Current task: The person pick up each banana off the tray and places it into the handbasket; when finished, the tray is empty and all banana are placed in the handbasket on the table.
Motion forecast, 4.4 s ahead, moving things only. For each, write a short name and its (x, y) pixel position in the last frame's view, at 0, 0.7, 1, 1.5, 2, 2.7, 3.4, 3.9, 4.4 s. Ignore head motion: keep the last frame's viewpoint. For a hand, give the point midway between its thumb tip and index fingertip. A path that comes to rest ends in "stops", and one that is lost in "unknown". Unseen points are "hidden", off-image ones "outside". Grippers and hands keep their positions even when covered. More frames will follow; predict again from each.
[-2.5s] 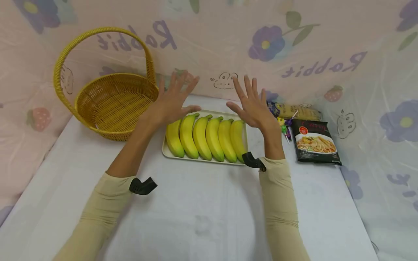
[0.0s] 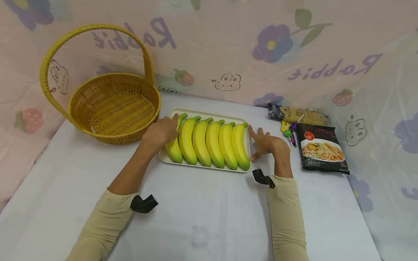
yellow banana: (172, 143) (172, 141) (169, 117) (151, 78) (121, 73) (105, 89) (104, 97) (103, 96) (101, 99)
left hand: (178, 123) (175, 125) (176, 103) (157, 72) (123, 68) (104, 86) (101, 95) (102, 93) (109, 89)

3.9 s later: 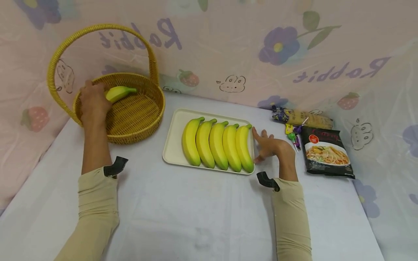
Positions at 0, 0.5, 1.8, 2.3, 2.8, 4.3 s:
yellow banana: (108, 96) (103, 104) stops
yellow banana: (189, 141) (189, 141) (189, 141) (189, 141) (189, 142) (185, 128)
left hand: (107, 93) (114, 88) (197, 118) (200, 129) (200, 130) (196, 120)

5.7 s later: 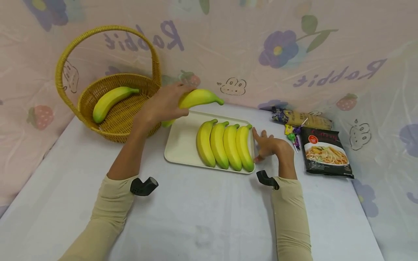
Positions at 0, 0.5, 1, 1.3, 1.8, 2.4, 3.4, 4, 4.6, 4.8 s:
yellow banana: (184, 102) (178, 92) (159, 85) (140, 85) (122, 88) (123, 100) (123, 102) (124, 106) stops
left hand: (193, 96) (187, 89) (165, 80) (147, 81) (127, 85) (122, 98) (120, 102) (119, 100) (125, 93) (132, 92)

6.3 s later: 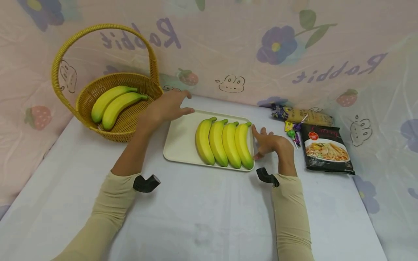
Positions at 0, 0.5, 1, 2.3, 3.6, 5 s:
yellow banana: (202, 141) (202, 141) (202, 141) (199, 138) (186, 122) (136, 96)
left hand: (193, 105) (208, 116) (213, 125) (208, 123) (199, 114) (147, 87)

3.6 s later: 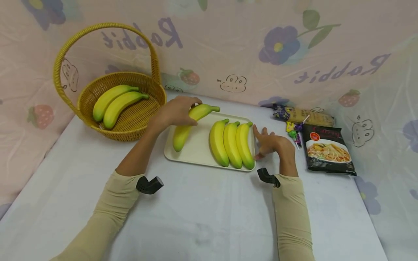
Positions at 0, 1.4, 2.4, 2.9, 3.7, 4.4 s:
yellow banana: (187, 122) (138, 95) (135, 105) (134, 108) (135, 108) hidden
left hand: (201, 114) (149, 87) (137, 103) (136, 105) (135, 101) (160, 94)

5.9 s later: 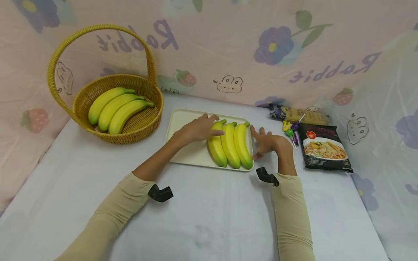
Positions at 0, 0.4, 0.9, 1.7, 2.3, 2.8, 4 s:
yellow banana: (214, 144) (214, 144) (213, 143) (207, 135) (199, 115) (195, 105) (179, 97)
left hand: (223, 126) (224, 130) (221, 130) (215, 121) (205, 100) (200, 93) (192, 88)

